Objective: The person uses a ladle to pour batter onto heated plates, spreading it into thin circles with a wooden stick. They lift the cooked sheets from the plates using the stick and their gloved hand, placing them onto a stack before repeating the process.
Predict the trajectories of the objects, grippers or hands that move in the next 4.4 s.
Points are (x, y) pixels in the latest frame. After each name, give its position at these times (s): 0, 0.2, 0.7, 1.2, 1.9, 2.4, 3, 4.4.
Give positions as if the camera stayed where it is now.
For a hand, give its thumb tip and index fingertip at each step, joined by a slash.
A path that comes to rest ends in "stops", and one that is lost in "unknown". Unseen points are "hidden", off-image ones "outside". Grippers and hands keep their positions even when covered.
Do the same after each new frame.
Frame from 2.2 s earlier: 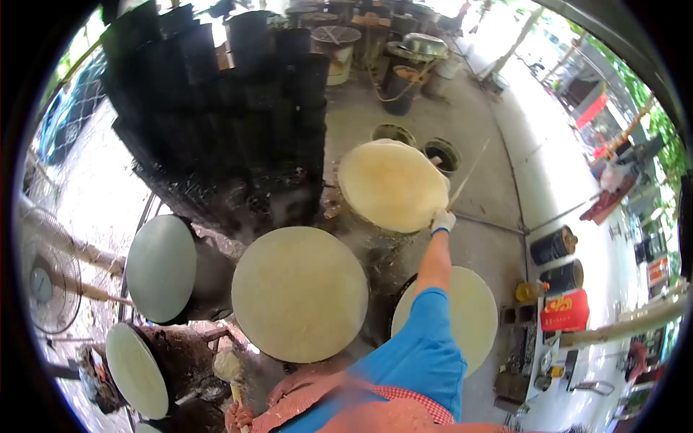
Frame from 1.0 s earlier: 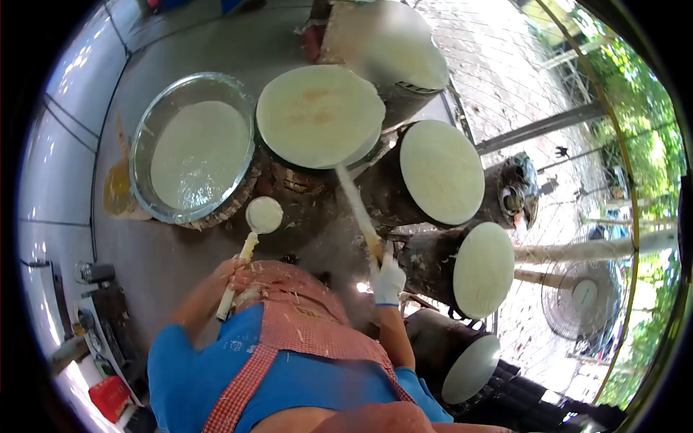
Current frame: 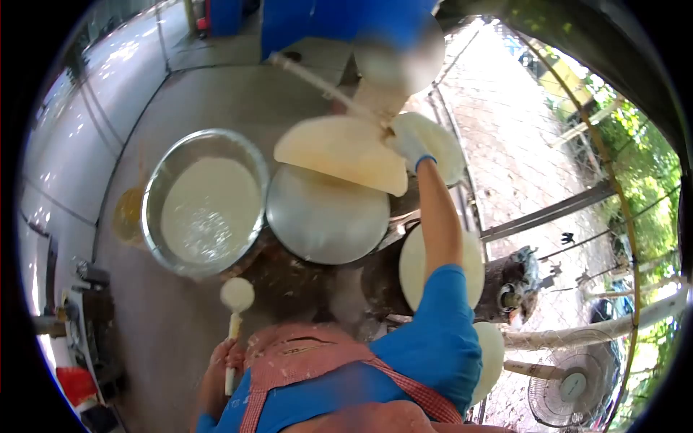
metal ladle with batter-coated handle: (235, 320) (254, 306) (275, 280) (216, 258) (166, 242) (52, 144) (197, 207) (273, 192)
long flat wooden stick: (330, 92) (394, 120) (478, 170) (373, 167) (212, 251) (152, 135) (245, 259) (352, 199)
thin round sheet with browned center: (340, 154) (389, 117) (421, 151) (426, 148) stops
left hand: (232, 337)/(235, 337) (249, 328)/(250, 335) (270, 300)/(273, 299) (219, 286)/(224, 275) (166, 241)/(168, 242) (54, 180)/(60, 163) (190, 216)/(175, 226) (254, 219)/(263, 194)
right hand: (385, 135)/(386, 128) (449, 114)/(450, 117) (446, 180)/(445, 182) (389, 180)/(389, 176) (229, 270)/(244, 267) (182, 205)/(191, 193) (263, 303)/(268, 303) (356, 233)/(358, 237)

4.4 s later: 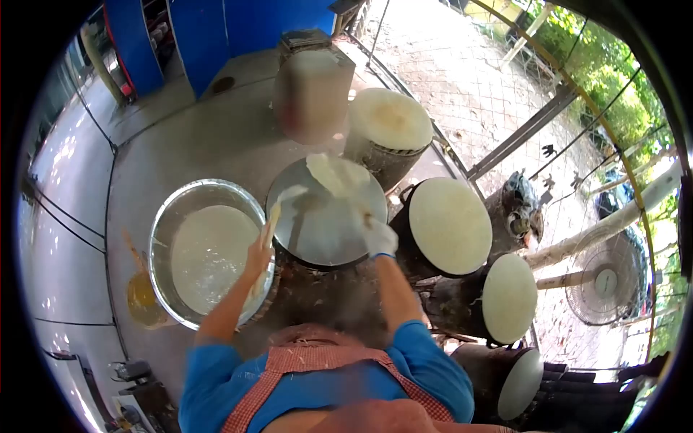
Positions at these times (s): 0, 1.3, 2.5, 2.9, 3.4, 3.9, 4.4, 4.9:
metal ladle with batter-coated handle: (274, 219) (245, 292) (249, 329) (247, 341) (240, 351) (226, 353) (231, 368) (252, 342)
long flat wooden stick: (349, 195) (339, 213) (329, 225) (334, 227) (355, 248) (320, 281) (365, 265) (357, 259)
left hand: (268, 251)/(266, 224) (261, 314)/(248, 299) (266, 345)/(254, 336) (263, 357)/(250, 348) (255, 369)/(241, 357) (228, 372)/(228, 376) (235, 389)/(237, 397) (250, 360)/(249, 373)
right hand: (365, 223)/(368, 226) (368, 229)/(363, 229) (378, 228)/(369, 228) (382, 222)/(373, 223) (413, 248)/(413, 250) (338, 313)/(345, 309) (370, 296)/(374, 294) (360, 280)/(363, 276)

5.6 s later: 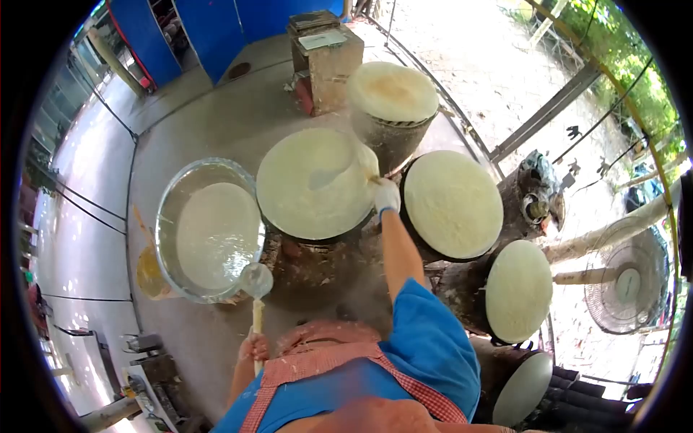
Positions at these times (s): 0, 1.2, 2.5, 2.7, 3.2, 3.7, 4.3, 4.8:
metal ladle with batter-coated handle: (258, 310) (232, 263) (319, 323) (366, 340) (424, 335) (400, 333) (378, 312) (340, 291)
long flat wooden stick: (364, 162) (364, 191) (457, 290) (505, 375) (473, 368) (560, 327) (585, 274) (606, 188)
thin round pale sheet: (519, 291) (519, 291) (519, 291) (519, 291) (519, 291) (517, 291) (536, 295) (542, 261)
left hand: (254, 330)/(252, 344) (231, 274)/(229, 282) (309, 330)/(301, 337) (355, 344)/(362, 348) (412, 337)/(424, 342) (389, 339)/(401, 341) (366, 320)/(379, 321) (331, 299)/(320, 307)
right hand: (376, 184)/(379, 181) (373, 227)/(379, 226) (448, 326)/(452, 323) (489, 388)/(491, 389) (451, 405)/(457, 404) (529, 338)/(524, 340) (550, 315)/(549, 318) (589, 250)/(590, 256)

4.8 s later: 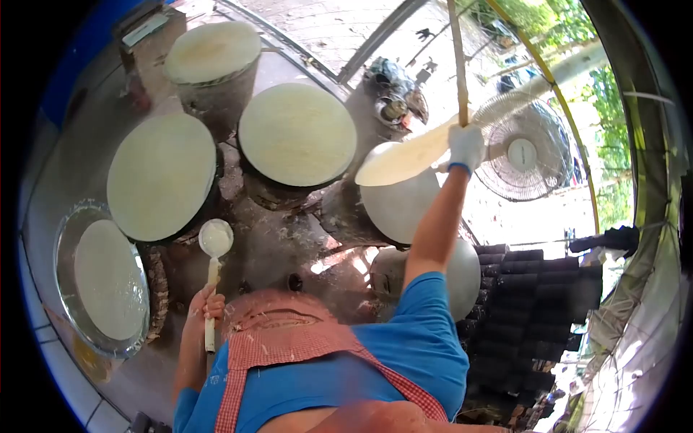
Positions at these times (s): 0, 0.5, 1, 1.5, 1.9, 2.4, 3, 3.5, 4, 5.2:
metal ladle with batter-coated handle: (213, 271) (185, 277) (171, 242) (166, 262) (148, 300) (130, 323) hidden (68, 345) (232, 265) (503, 255)
long flat wooden stick: (458, 63) (328, 10) outside (150, 81) (135, 79) (112, 291) (77, 281) (111, 294) (285, 282) (470, 314)
thin round pale sheet: (409, 155) (383, 109) (289, 10) (212, 53) stops
left hand: (211, 283)/(204, 296) (186, 291)/(188, 283) (179, 263)/(180, 247) (171, 289)/(176, 283) (155, 316)/(167, 328) (136, 328)/(137, 328) unknown
right hand: (457, 127)/(460, 133) (384, 46)/(391, 46) outside (181, 70)/(183, 68) (166, 90)/(174, 82) (117, 272)/(121, 259) (106, 288)/(105, 265) (146, 301)/(150, 295) (319, 317)/(321, 310) (453, 321)/(451, 321)

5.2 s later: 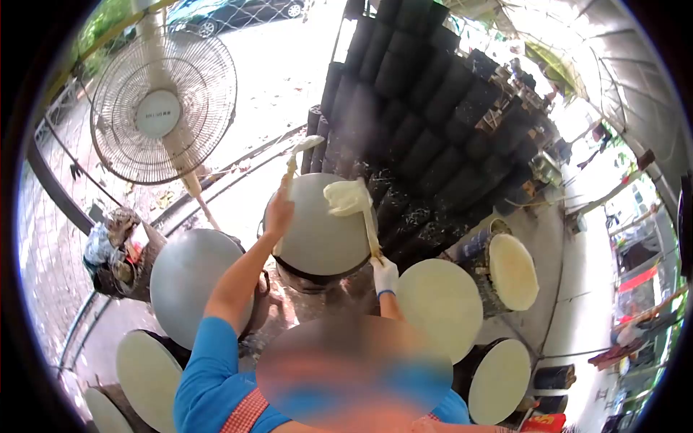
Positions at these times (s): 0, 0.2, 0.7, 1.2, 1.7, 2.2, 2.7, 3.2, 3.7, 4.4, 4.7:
metal ladle with batter-coated handle: (292, 165) (271, 228) (248, 255) (255, 260) (251, 303) (246, 327) (241, 341) (236, 349) (221, 354) (225, 375) (244, 362)
long flat wooden stick: (369, 222) (336, 210) (363, 229) (324, 219) (346, 216) (329, 196) (325, 205) (306, 217) (356, 275) (346, 276) (338, 292)
left hand: (288, 205)/(283, 178) (266, 260)/(264, 234) (240, 291)/(239, 263) (254, 294)/(246, 269) (262, 339)/(244, 314) (262, 358)/(246, 336) (264, 370)/(244, 352) (260, 379)/(238, 362) (232, 382)/(220, 361) (229, 405)/(227, 416) (238, 391)/(237, 403)
right hand: (369, 255)/(370, 252) (347, 238)/(353, 238) (361, 253)/(359, 254) (348, 248)/(347, 244) (369, 232)/(365, 231) (353, 204)/(351, 205) (346, 206)/(343, 208) (345, 217)/(342, 219) (373, 320)/(372, 319) (355, 308)/(359, 308) (342, 312)/(347, 309)

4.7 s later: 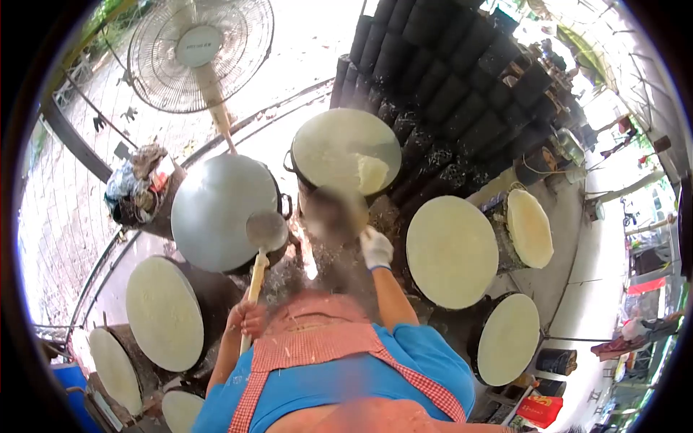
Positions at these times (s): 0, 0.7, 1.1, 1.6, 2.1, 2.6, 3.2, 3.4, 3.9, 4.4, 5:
metal ladle with batter-coated handle: (259, 268) (262, 254) (240, 261) (253, 242) (308, 173) (283, 230) outside outside outside hidden outside
long flat wooden stick: (360, 211) (396, 140) (369, 178) (364, 163) (379, 188) (320, 203) (221, 381) outside outside hidden outside
left hand: (248, 300)/(244, 314) (252, 274)/(249, 286) (234, 282)/(243, 276) (247, 255)/(242, 271) (317, 181)/(311, 178) (280, 238)/(276, 252) outside outside outside unknown
right hand: (362, 231)/(368, 229) (393, 171)/(392, 177) (371, 203)/(369, 205) (385, 191)/(388, 191) (389, 223)/(394, 223) (355, 248)/(363, 235) (266, 358)/(268, 355) outside outside outside outside

